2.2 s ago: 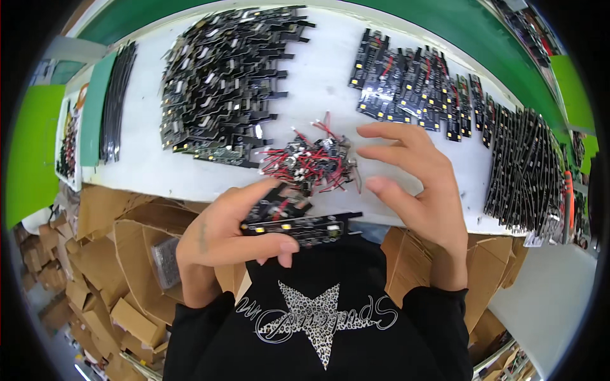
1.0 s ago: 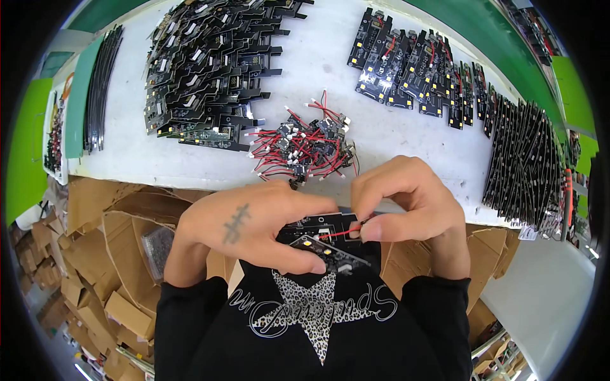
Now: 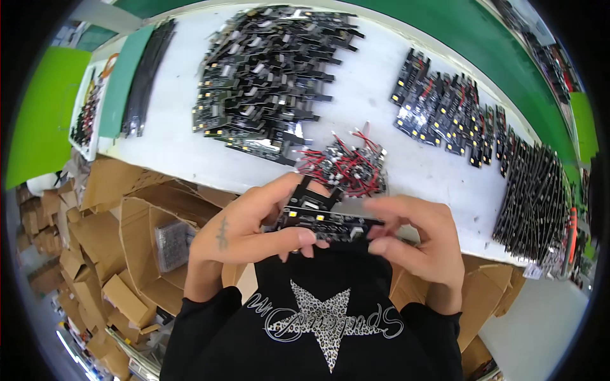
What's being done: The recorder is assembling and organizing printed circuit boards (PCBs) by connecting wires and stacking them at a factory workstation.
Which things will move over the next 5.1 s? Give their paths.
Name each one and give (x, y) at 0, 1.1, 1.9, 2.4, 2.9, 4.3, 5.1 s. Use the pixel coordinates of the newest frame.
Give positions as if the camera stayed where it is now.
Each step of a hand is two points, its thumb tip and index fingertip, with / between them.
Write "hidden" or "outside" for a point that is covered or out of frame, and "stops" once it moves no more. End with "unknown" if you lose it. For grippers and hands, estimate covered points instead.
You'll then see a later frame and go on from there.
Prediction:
pair of black circuit boards: (319, 217) (299, 239) (208, 63) hidden hidden hidden hidden
bunch of black circuit boards: (501, 136) (501, 136) (501, 136) (502, 134) (508, 142) (500, 128) (484, 136)
left hand: (312, 236)/(326, 201) (299, 265)/(325, 218) (192, 80)/(218, 38) (177, 100)/(186, 68) (327, 219)/(337, 202) (397, 260)/(418, 252) (395, 262)/(416, 254)
right hand: (378, 240)/(373, 205) (337, 230)/(330, 214) (443, 184)/(450, 168) (496, 145)/(506, 137) (505, 137)/(516, 127) (492, 130)/(512, 121) (482, 154)/(494, 148)

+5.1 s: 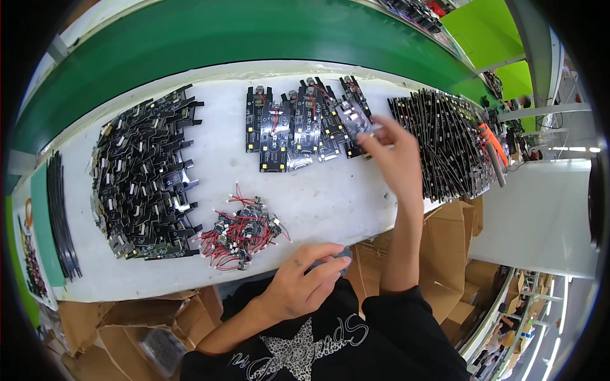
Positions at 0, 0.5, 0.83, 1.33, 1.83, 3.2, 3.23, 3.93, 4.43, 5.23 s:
bunch of black circuit boards: (356, 120) (370, 135) (363, 180) (309, 223) (268, 275) (252, 277) (254, 278) (259, 289) (229, 302) (92, 179)
red connector wire: hidden hidden hidden (324, 218) (291, 271) (278, 283) (279, 285) (288, 303) (282, 215) hidden
left hand: (332, 275)/(344, 260) (348, 252)/(335, 196) (364, 206)/(330, 153) (310, 242)/(287, 199) (270, 291)/(260, 247) (256, 291)/(254, 246) (256, 293)/(255, 247) (267, 298)/(259, 259) (241, 317)/(224, 272) (101, 193)/(82, 143)
right hand: (361, 137)/(374, 123) (368, 156)/(387, 144) (332, 209)/(364, 198) (302, 283)/(301, 245) (299, 267)/(303, 260) (298, 274)/(294, 259) (301, 274)/(296, 260) (306, 292)/(301, 280) (292, 221)/(290, 204) (295, 207)/(292, 197)

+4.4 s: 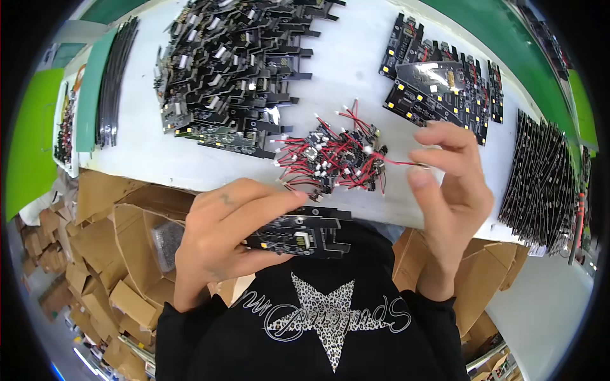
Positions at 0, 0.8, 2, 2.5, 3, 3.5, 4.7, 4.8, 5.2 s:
bunch of black circuit boards: (297, 234) (177, 38) hidden hidden hidden hidden hidden hidden hidden
black circuit board: (419, 107) (419, 107) (454, 153) (453, 164) (470, 175) (445, 175) (305, 217) (269, 215) (330, 253)
black circuit board: (431, 76) (431, 76) (440, 80) (436, 176) (400, 152) (407, 132) (258, 153) (220, 169) (308, 212)
red connector wire: hidden hidden hidden hidden (468, 186) (447, 186) (446, 173) (407, 164) hidden
red connector wire: hidden hidden hidden (449, 183) (421, 158) (421, 134) (258, 157) (220, 171) (323, 216)
left hand: (285, 252)/(300, 193) (181, 52)/(177, 3) (409, 91)/(430, 59) (403, 155)/(406, 157) (389, 179)/(409, 139) (423, 182)/(420, 143) (269, 225)/(282, 152) (237, 226)/(238, 166) (301, 259)/(316, 222)
right hand: (404, 174)/(413, 154) (408, 161)/(409, 149) (455, 169)/(468, 156) (467, 175)/(465, 176) (482, 174)/(482, 171) (461, 169)/(457, 165) (456, 182)/(454, 175) (422, 174)/(424, 162) (390, 197)/(387, 179)

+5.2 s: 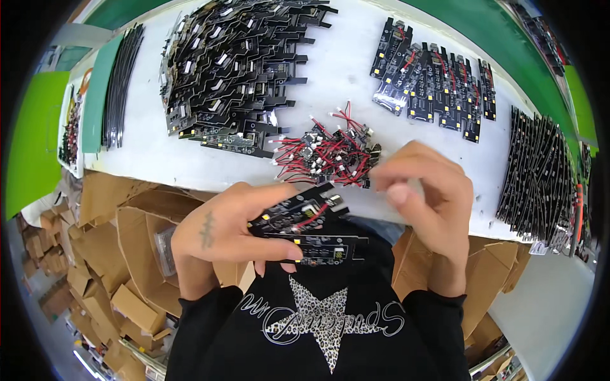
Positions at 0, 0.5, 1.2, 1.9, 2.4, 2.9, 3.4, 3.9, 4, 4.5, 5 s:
black circuit board: (322, 251) (326, 274) (227, 153) (136, 55) (166, 67) hidden hidden hidden hidden hidden hidden
black circuit board: (299, 211) (316, 242) (166, 142) (125, 47) (165, 56) hidden hidden hidden hidden hidden hidden
black circuit board: (487, 89) (487, 89) (487, 89) (487, 89) (487, 89) (487, 89) (487, 91) (487, 102) (506, 111) (415, 146) (367, 170)
black circuit board: (472, 111) (472, 111) (472, 111) (472, 111) (472, 111) (472, 111) (472, 111) (475, 115) (492, 112) (448, 166) (411, 205)
red connector wire: (315, 215) (335, 252) hidden hidden hidden hidden hidden hidden hidden hidden hidden
red connector wire: hidden hidden hidden hidden hidden (487, 80) (488, 88) (489, 97) (510, 106) (428, 140) (387, 174)
red connector wire: hidden hidden hidden hidden hidden (466, 98) (466, 98) (454, 126) (451, 132) (431, 169) (393, 214)
left hand: (294, 257)/(308, 221) (303, 274)/(312, 254) (189, 177)/(189, 136) (140, 54)/(147, 52) (156, 68)/(164, 44) (173, 83)/(171, 55) (360, 176)/(389, 164) (381, 199)/(406, 178) (393, 211)/(421, 178) (418, 171)/(427, 152) (379, 203)/(387, 177)
right hand: (378, 193)/(373, 175) (360, 247)/(364, 238) (382, 165)/(385, 140) unknown

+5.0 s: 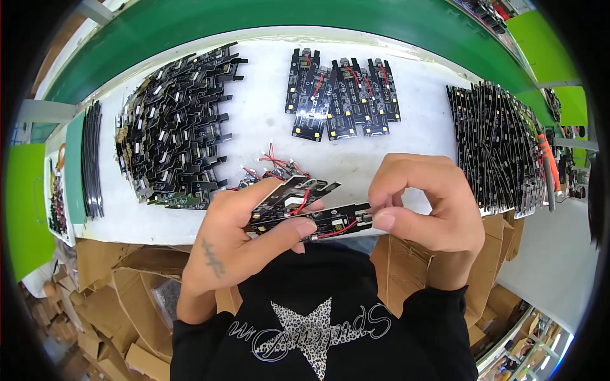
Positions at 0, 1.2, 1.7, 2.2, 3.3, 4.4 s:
black circuit board: (286, 202) (243, 230) (277, 252) (285, 266) (228, 235) hidden
black circuit board: (334, 222) (272, 268) (291, 281) (290, 297) (260, 240) hidden
red connector wire: (302, 202) (251, 232) (291, 258) (298, 279) hidden hidden
red connector wire: (339, 230) (313, 179) hidden hidden hidden hidden
left hand: (310, 226)/(315, 201) (260, 264)/(271, 233) (288, 270)/(294, 256) (289, 285)/(295, 275) (269, 260)/(262, 197) (121, 213)/(103, 197)
right hand: (378, 221)/(383, 209) (325, 185)/(320, 168) (319, 252)/(322, 239) (324, 271)/(329, 259) (296, 225)/(271, 198) (389, 114)/(400, 101)

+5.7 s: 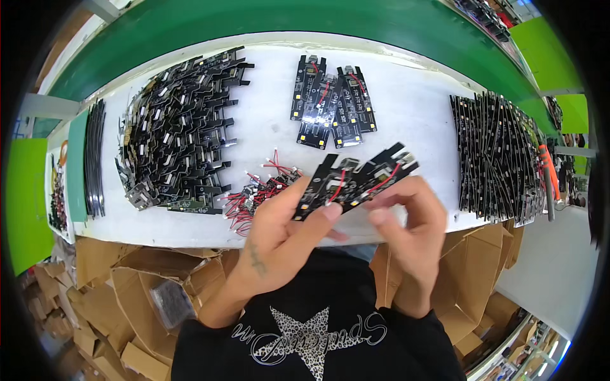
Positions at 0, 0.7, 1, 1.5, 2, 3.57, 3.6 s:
pair of black circuit boards: (351, 183) (303, 245) (296, 260) (276, 244) (278, 252) (118, 144) (118, 144)
red connector wire: (385, 180) (331, 257) (331, 285) (310, 194) hidden hidden hidden
red connector wire: (338, 187) (299, 246) (290, 257) (278, 238) (291, 245) hidden hidden
left hand: (332, 208)/(344, 183) (273, 260)/(288, 240) (270, 268)/(281, 258) (255, 259)/(274, 220) (267, 268)/(291, 228) (103, 159)/(105, 142) (106, 155)/(108, 141)
right hand: (368, 211)/(378, 197) (354, 257)/(364, 243) (353, 271)/(358, 262) (335, 187)/(323, 170) (322, 239)/(319, 232) (362, 154)/(351, 142) (362, 154)/(352, 142)

